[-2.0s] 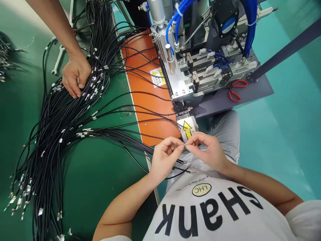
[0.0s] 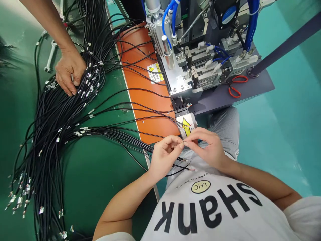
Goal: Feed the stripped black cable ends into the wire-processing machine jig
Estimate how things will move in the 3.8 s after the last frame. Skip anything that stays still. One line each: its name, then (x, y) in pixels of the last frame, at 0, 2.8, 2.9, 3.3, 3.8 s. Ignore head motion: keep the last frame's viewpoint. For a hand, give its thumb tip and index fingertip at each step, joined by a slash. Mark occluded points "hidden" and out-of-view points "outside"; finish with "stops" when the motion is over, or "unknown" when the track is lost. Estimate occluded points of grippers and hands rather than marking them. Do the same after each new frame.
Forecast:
left hand: (186, 144)/(183, 145) outside unknown

